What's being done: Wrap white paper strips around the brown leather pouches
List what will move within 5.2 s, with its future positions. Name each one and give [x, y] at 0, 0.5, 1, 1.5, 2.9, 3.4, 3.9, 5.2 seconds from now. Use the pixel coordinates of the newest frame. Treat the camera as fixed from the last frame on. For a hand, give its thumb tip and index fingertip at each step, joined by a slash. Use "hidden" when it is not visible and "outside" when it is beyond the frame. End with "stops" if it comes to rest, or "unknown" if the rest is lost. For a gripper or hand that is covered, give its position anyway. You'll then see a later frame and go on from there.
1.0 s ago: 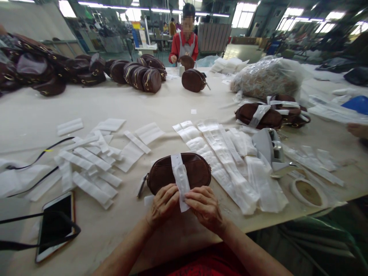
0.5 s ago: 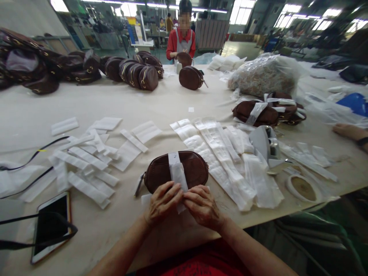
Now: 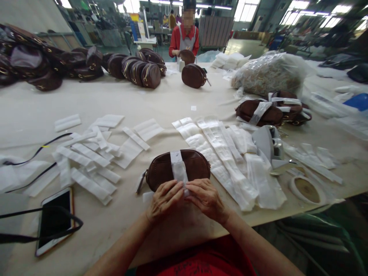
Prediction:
white paper wrapping band: [179, 168] [178, 168] [178, 168] [179, 172] [179, 172] [180, 173] [180, 181] [176, 169]
left hand: [179, 199]/[184, 192] [177, 199]/[183, 194] [179, 197]/[184, 195] [178, 197]/[183, 196] [181, 199]/[188, 195] [182, 194]/[187, 194] [181, 199]/[187, 194] [178, 195]/[171, 175]
right hand: [188, 197]/[185, 189] [186, 198]/[183, 193] [192, 198]/[183, 194] [201, 212]/[189, 205] unknown

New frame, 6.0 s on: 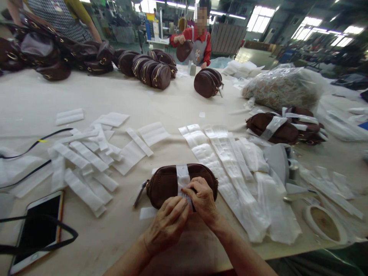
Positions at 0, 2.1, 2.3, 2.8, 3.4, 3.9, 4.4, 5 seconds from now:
left hand: [181, 215]/[191, 204] [190, 212]/[194, 204] [190, 212]/[194, 204] [188, 211]/[194, 204] [185, 211]/[191, 204] [183, 212]/[191, 204] [183, 211]/[190, 204] [186, 214]/[189, 207]
right hand: [185, 186]/[186, 192] [309, 172]/[304, 175] [318, 182]/[314, 187] [313, 210]/[315, 217] [189, 187]/[191, 190] [184, 181]/[180, 175] [186, 169]/[182, 171] [190, 204]/[179, 197]

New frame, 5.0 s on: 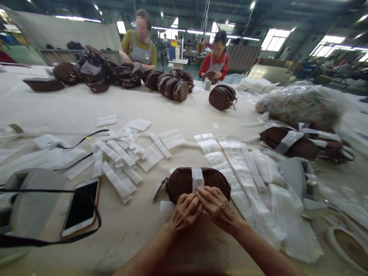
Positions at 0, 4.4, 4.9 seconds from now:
white paper wrapping band: [198, 179] [312, 123] [312, 123]
brown oval leather pouch: [220, 98] [206, 106] [187, 156]
right hand: [205, 204]/[195, 195] [220, 103]/[221, 103] [220, 136]/[217, 136]

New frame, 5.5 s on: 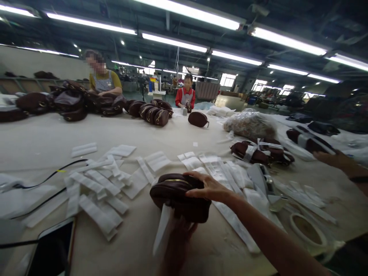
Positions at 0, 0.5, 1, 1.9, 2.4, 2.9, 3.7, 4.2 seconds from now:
brown oval leather pouch: [181, 198] [190, 200] [191, 201] [192, 210] [186, 220] [187, 218] [193, 214] [193, 213]
short folded white paper strip: [145, 170] [145, 170] [145, 170] [145, 170] [138, 167] [139, 161] [189, 190] [189, 190]
white paper wrapping band: [163, 228] [186, 232] [188, 231] [193, 241] [195, 251] [198, 245] [203, 242] [201, 239]
left hand: [185, 216]/[183, 207] [185, 202]/[190, 191] [186, 193]/[182, 192] [189, 201]/[184, 197] [149, 174]/[147, 177] [147, 169]/[144, 172] [186, 197]/[190, 188] [182, 197]/[189, 187]
right hand: [188, 193]/[184, 174] [201, 198]/[199, 185] [198, 195]/[200, 193] [197, 203]/[198, 193] [195, 211]/[196, 207] [196, 213]/[196, 201] [196, 212]/[199, 200] [196, 211]/[198, 198]

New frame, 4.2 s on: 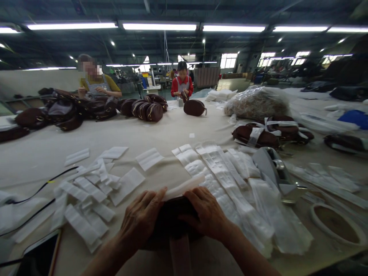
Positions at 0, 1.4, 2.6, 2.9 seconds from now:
short folded white paper strip: [183, 187] [174, 205] stops
white paper wrapping band: [181, 255] [176, 272] stops
left hand: [159, 202]/[166, 188] [155, 209]/[168, 202] [163, 216]/[165, 205] [163, 217]/[166, 205]
right hand: [178, 217]/[183, 200] [182, 219]/[184, 212] [177, 217]/[185, 210] [174, 214]/[173, 196]

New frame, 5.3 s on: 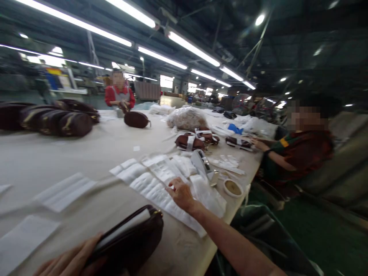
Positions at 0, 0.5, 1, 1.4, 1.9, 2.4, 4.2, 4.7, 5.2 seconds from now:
brown oval leather pouch: hidden [102, 261] [102, 267] outside [98, 275] [95, 275] outside outside outside
short folded white paper strip: hidden [117, 231] [117, 234] [114, 243] [114, 239] [111, 239] [116, 261] hidden hidden
long white paper strip: [158, 198] [158, 198] [158, 198] [152, 194] [140, 202] [128, 201] outside [48, 252] [104, 225]
right hand: [165, 189]/[167, 188] [152, 190]/[152, 191] [160, 189]/[158, 188] [150, 201]/[151, 202] [151, 204]/[151, 204] [134, 206]/[136, 200] [113, 237]/[106, 230] unknown

